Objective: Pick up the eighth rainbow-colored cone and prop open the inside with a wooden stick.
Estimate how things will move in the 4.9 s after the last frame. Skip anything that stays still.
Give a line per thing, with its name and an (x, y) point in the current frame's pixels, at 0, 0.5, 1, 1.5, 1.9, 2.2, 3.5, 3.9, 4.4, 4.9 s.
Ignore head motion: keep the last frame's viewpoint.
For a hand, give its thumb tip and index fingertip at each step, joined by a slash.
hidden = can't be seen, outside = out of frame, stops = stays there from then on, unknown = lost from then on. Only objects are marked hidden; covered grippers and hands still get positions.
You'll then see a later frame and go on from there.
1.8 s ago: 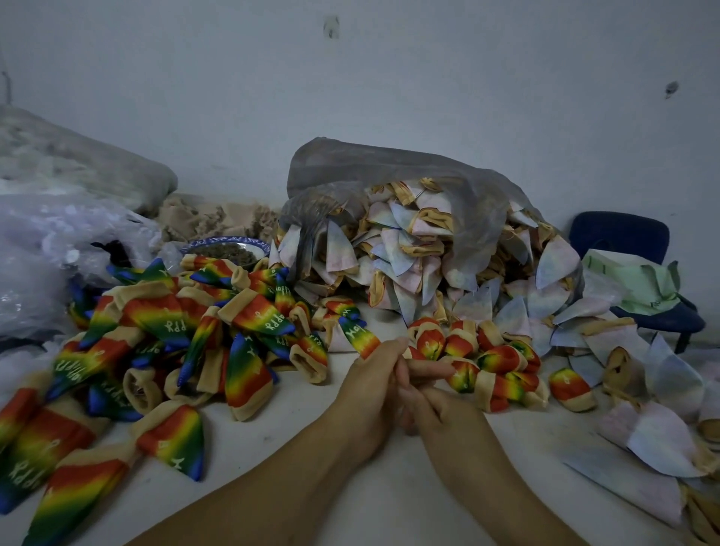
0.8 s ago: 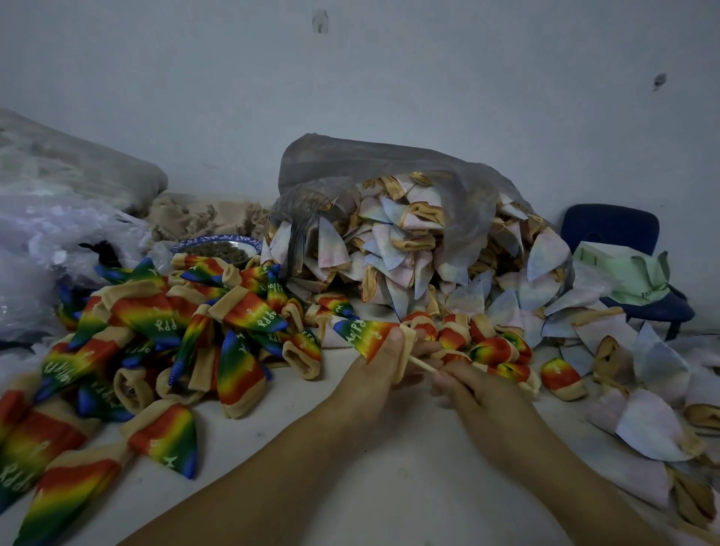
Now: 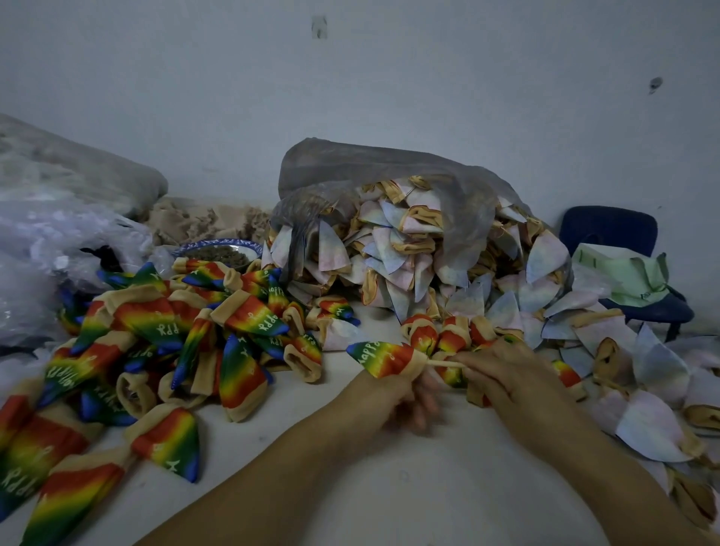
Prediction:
thin wooden stick: (443, 364) (429, 364) (446, 349) (445, 354) (448, 329) (447, 334) (423, 333) (444, 316) (465, 318) (448, 326)
rainbow fabric cone: (388, 359) (380, 347) (387, 340) (390, 340) (280, 292) stops
rainbow fabric cone: (339, 335) (339, 335) (339, 335) (339, 335) (347, 342) (352, 346) (425, 351) (434, 355) (432, 353) (414, 358)
left hand: (407, 388)/(437, 394) (401, 381)/(427, 389) (395, 331)/(414, 339) (416, 345)/(416, 357) (371, 321)/(359, 296) (356, 355)/(349, 327) (417, 338)/(432, 345) (424, 340)/(437, 355) (417, 339)/(422, 344) (410, 345)/(417, 338)
right hand: (467, 370)/(443, 361) (437, 370)/(420, 370) (463, 363)/(454, 350) (454, 362)/(445, 357) (473, 356)/(469, 373) (466, 360)/(468, 382) (430, 353)/(425, 362) (446, 343)/(447, 358) (452, 340)/(450, 365) (432, 350)/(422, 367)

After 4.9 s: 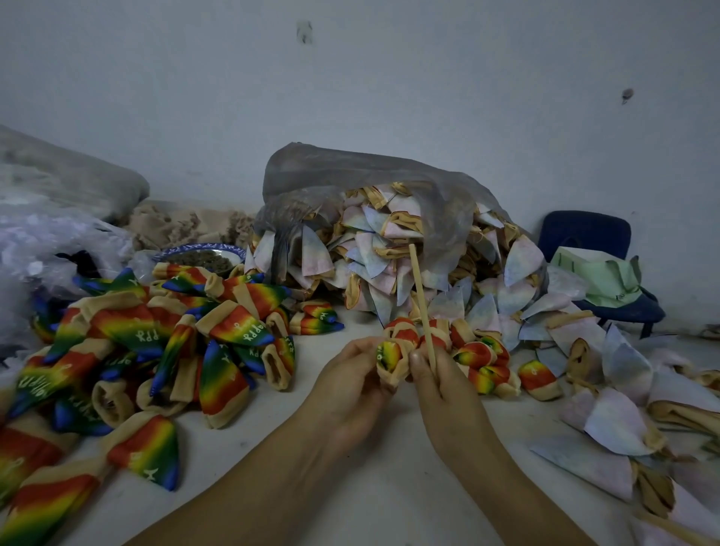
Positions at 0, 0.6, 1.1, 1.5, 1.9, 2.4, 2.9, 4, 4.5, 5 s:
thin wooden stick: (426, 329) (446, 319) (433, 329) (455, 325) (479, 346) (460, 343) (456, 336) (376, 366) (384, 373) (383, 377)
rainbow fabric cone: (393, 360) (413, 361) (402, 345) (407, 346) (410, 344) (410, 363) (407, 374) (316, 342) (325, 342) (342, 352)
left hand: (391, 347)/(397, 341) (397, 355)/(408, 358) (381, 343)/(392, 343) (389, 348)/(404, 343) (391, 345)/(401, 347) (392, 340)/(401, 349) (396, 348)/(403, 362) (310, 301)/(327, 323) (310, 305)/(344, 316) (360, 326)/(370, 345)
right hand: (412, 353)/(402, 370) (430, 344)/(423, 341) (409, 351)/(409, 335) (421, 347)/(416, 341) (435, 344)/(430, 349) (429, 345)/(420, 359) (421, 343)/(412, 365) (401, 377)/(415, 409) (403, 380)/(426, 406) (395, 381)/(407, 407)

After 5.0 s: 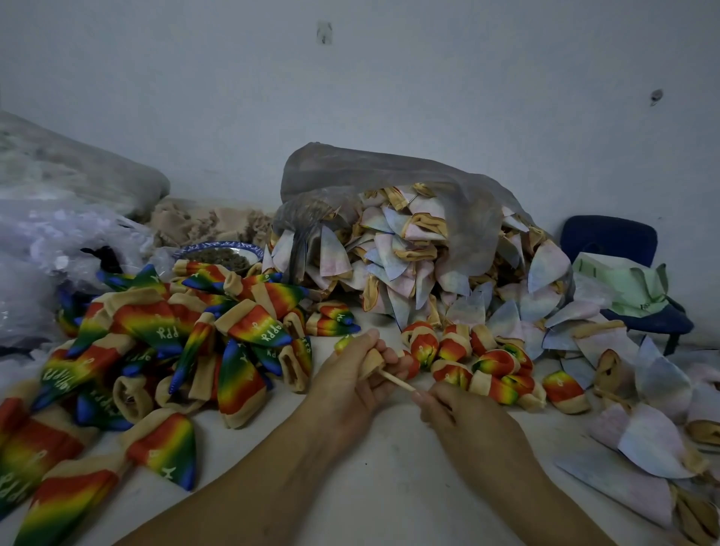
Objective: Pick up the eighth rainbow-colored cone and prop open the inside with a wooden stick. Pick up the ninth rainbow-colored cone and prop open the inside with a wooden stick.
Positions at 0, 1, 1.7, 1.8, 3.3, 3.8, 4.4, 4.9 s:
thin wooden stick: (403, 384) (413, 376) (435, 379) (430, 380) (472, 327) (462, 334) (480, 330) (465, 333)
rainbow fabric cone: (360, 356) (369, 339) (376, 365) (369, 366) (483, 170) stops
rainbow fabric cone: (399, 307) (399, 307) (399, 307) (399, 307) (399, 307) (400, 306) (417, 307) (423, 370)
left hand: (380, 330)/(390, 350) (380, 327)/(395, 405) (410, 349)/(409, 424) (412, 353)/(413, 428) unknown
right hand: (415, 388)/(426, 415) (418, 382)/(417, 412) (452, 384)/(431, 381) (438, 382)/(420, 381) (474, 349)/(451, 349) (461, 354)/(450, 369) (467, 348)/(457, 374) (439, 356)/(430, 369)

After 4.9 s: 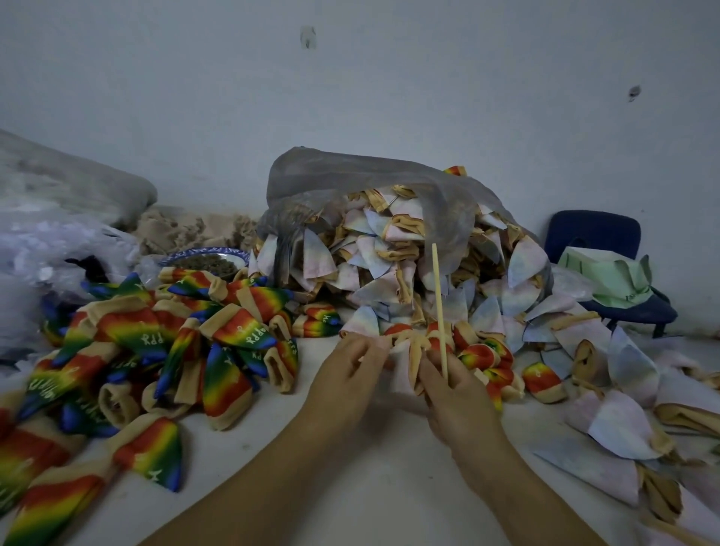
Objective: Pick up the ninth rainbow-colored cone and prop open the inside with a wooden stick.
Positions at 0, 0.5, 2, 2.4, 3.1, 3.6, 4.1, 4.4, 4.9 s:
thin wooden stick: (441, 329) (440, 324) (445, 328) (421, 342) (442, 321) (458, 341) (448, 342) (463, 351) (395, 340)
rainbow fabric cone: (402, 366) (404, 353) (395, 353) (401, 363) (399, 358) (391, 348) (392, 370) (409, 363) (343, 356)
left hand: (385, 335)/(397, 363) (390, 352)/(402, 341) (382, 341)/(394, 335) (389, 349)/(401, 344) (384, 352)/(398, 351) (378, 332)/(397, 341) (386, 337)/(401, 350) (444, 389)/(429, 322) (338, 317)/(362, 322)
right hand: (418, 351)/(409, 364) (422, 348)/(415, 357) (416, 352)/(412, 362) (415, 365)/(410, 378) (420, 352)/(414, 358) (417, 350)/(408, 350) (412, 350)/(409, 364) (425, 342)/(416, 359) (412, 355)/(400, 401)

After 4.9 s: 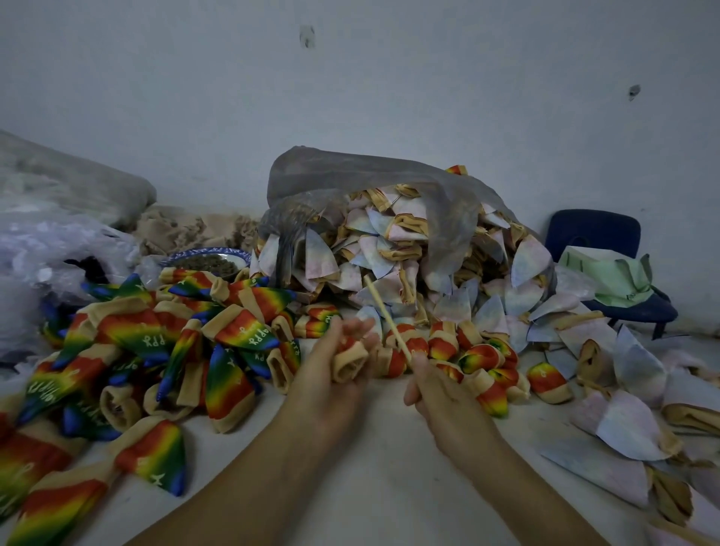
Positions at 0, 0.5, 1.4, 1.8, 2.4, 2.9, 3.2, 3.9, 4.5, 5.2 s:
thin wooden stick: (401, 341) (377, 388) (379, 391) (368, 385) (391, 374) (383, 377) (393, 376) (388, 374) (384, 375) (407, 363)
rainbow fabric cone: (348, 357) (324, 347) (325, 353) (333, 347) (339, 344) (340, 335) (332, 347) (330, 346) (344, 340) (358, 333)
left hand: (342, 318)/(366, 323) (312, 306)/(336, 322) (315, 308)/(337, 343) (356, 323)/(361, 365) (346, 318)/(382, 351) (357, 315)/(363, 376) (349, 313)/(354, 377) (356, 316)/(355, 381) (360, 322)/(387, 368) (362, 335)/(364, 324)
right hand: (418, 356)/(406, 402) (390, 391)/(412, 428) (378, 395)/(418, 429) (371, 388)/(387, 431) (404, 382)/(400, 392) (390, 385)/(381, 413) (410, 383)/(408, 394) (397, 379)/(401, 399) (386, 380)/(382, 405) (416, 370)/(412, 390)

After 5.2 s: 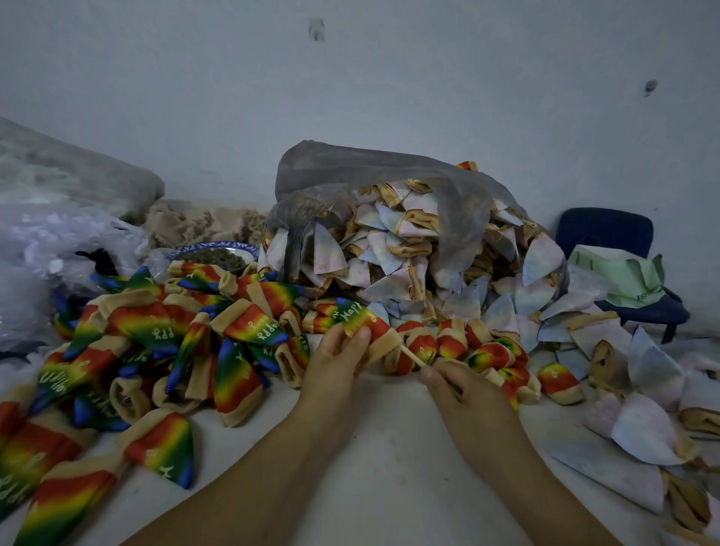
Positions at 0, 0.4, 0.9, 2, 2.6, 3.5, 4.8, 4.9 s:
thin wooden stick: (416, 360) (410, 374) (418, 365) (434, 349) (421, 355) (438, 330) stops
rainbow fabric cone: (367, 329) (370, 351) (370, 343) (375, 333) (369, 332) (252, 284) hidden hidden
rainbow fabric cone: (377, 312) (377, 312) (377, 312) (377, 312) (377, 312) (377, 312) (444, 357) (447, 355)
left hand: (371, 331)/(373, 321) (365, 322)/(387, 337) (373, 322)/(389, 340) (390, 333)/(396, 341) (386, 325)/(396, 348) (262, 277)/(315, 277) (439, 358)/(465, 360) (435, 353)/(448, 351)
right hand: (425, 368)/(422, 387) (417, 377)/(413, 381) (426, 371)/(428, 386) (450, 359)/(449, 378) (433, 360)/(432, 394) (462, 350)/(467, 390) (438, 357)/(428, 345) (443, 352)/(430, 342)

